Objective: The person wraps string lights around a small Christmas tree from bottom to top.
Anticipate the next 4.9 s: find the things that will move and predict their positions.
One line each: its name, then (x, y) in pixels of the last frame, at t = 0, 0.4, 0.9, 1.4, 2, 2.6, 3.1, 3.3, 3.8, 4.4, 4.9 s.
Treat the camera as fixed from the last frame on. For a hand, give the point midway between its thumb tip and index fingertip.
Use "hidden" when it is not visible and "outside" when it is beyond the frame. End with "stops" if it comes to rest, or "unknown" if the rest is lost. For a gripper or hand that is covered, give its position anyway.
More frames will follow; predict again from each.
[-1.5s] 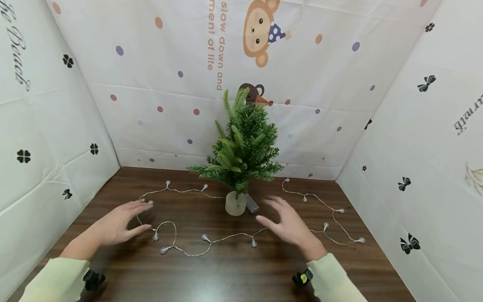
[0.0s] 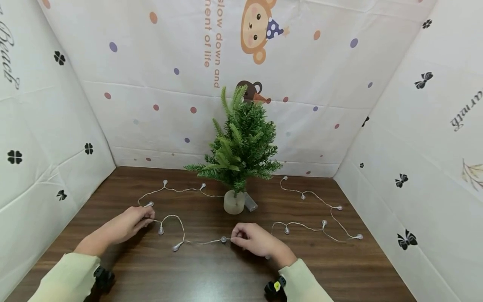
white string lights with globe bulbs: (211, 242) (225, 230) (240, 211) (252, 204) (266, 193) (283, 190) (289, 179) (293, 179) (302, 179) (314, 188) (327, 185)
left hand: (151, 223) (154, 217) (155, 199) (159, 193) (158, 179) (164, 167) (165, 162) (167, 161) (173, 150) (184, 141) (183, 149)
right hand: (233, 244) (260, 233) (293, 212) (320, 202) (340, 193) (366, 182) (382, 178) (388, 177) (398, 176) (409, 174) (429, 172)

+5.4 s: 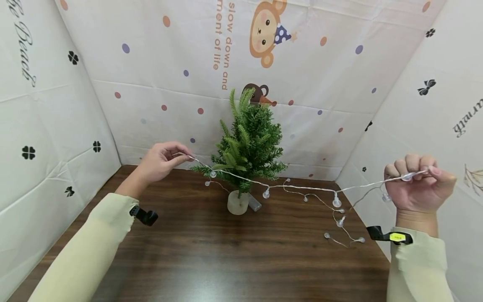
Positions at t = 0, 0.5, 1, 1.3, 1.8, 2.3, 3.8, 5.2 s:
white string lights with globe bulbs: (334, 194) (316, 183) (294, 177) (293, 169) (293, 163) (296, 157) (286, 165) (256, 180)
left hand: (190, 157) (202, 165) (211, 173) (214, 174) (215, 174) (217, 173) (225, 178) (239, 96)
right hand: (434, 176) (445, 155) (434, 119) (427, 105) (412, 86) (412, 83) (344, 92) (262, 92)

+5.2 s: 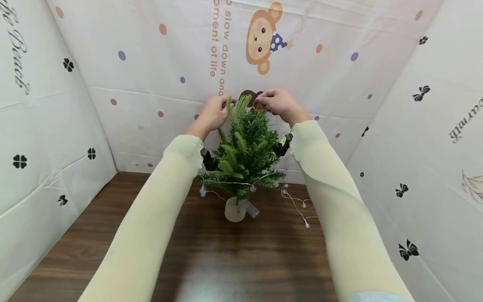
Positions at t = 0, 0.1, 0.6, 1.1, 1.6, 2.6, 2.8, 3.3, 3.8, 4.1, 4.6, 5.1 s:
left hand: (236, 102) (239, 100) (249, 105) (245, 101) (241, 98) (224, 107) (222, 106) (221, 110) (219, 117) (230, 87) (251, 81) (240, 77)
right hand: (259, 98) (257, 98) (250, 101) (255, 103) (269, 106) (294, 117) (296, 113) (295, 100) (267, 80) (258, 76) (253, 78) (271, 93)

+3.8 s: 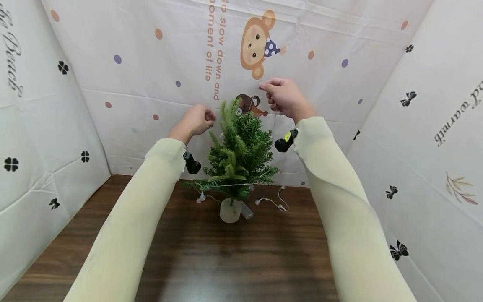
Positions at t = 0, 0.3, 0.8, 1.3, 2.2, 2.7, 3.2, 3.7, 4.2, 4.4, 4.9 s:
left hand: (215, 120) (225, 91) (245, 86) (235, 81) (242, 84) (228, 88) (231, 90) (237, 84) (218, 85) (215, 88) (217, 110)
right hand: (261, 84) (252, 81) (247, 82) (265, 97) (274, 98) (268, 96) (249, 83) (253, 92) (277, 102) (284, 105) (292, 99)

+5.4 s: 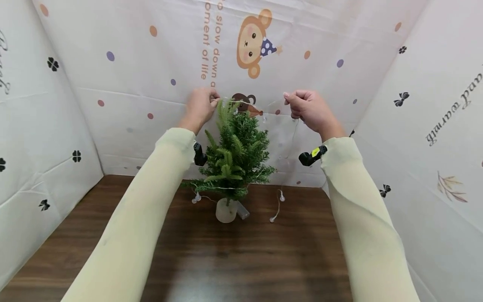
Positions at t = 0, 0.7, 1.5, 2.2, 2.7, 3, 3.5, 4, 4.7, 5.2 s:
white string lights with globe bulbs: (244, 187) (243, 187) (242, 186) (241, 187) (240, 188) (239, 187) (244, 130) (238, 159) (245, 172) (246, 172)
left hand: (219, 100) (209, 107) (187, 101) (177, 98) (175, 122) (177, 127) (172, 140) (179, 171) (198, 179) (213, 179)
right hand: (287, 100) (284, 86) (281, 69) (292, 75) (307, 100) (312, 107) (319, 118) (338, 142) (365, 160) (371, 155)

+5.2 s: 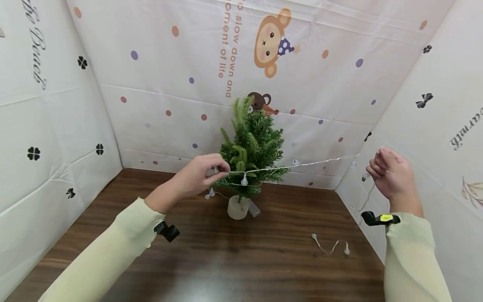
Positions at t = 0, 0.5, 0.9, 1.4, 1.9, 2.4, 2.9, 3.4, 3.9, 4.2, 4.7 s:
white string lights with globe bulbs: (260, 169) (254, 173) (253, 175) (251, 178) (250, 176) (253, 173) (257, 172) (253, 179) stops
left hand: (229, 175) (232, 172) (232, 170) (232, 168) (231, 167) (231, 168) (231, 162) (222, 114) (233, 101) (238, 99) (236, 104)
right hand: (389, 157) (375, 143) (367, 134) (353, 130) (353, 143) (363, 139) (354, 107) (309, 100) (276, 104) (267, 105) (259, 104)

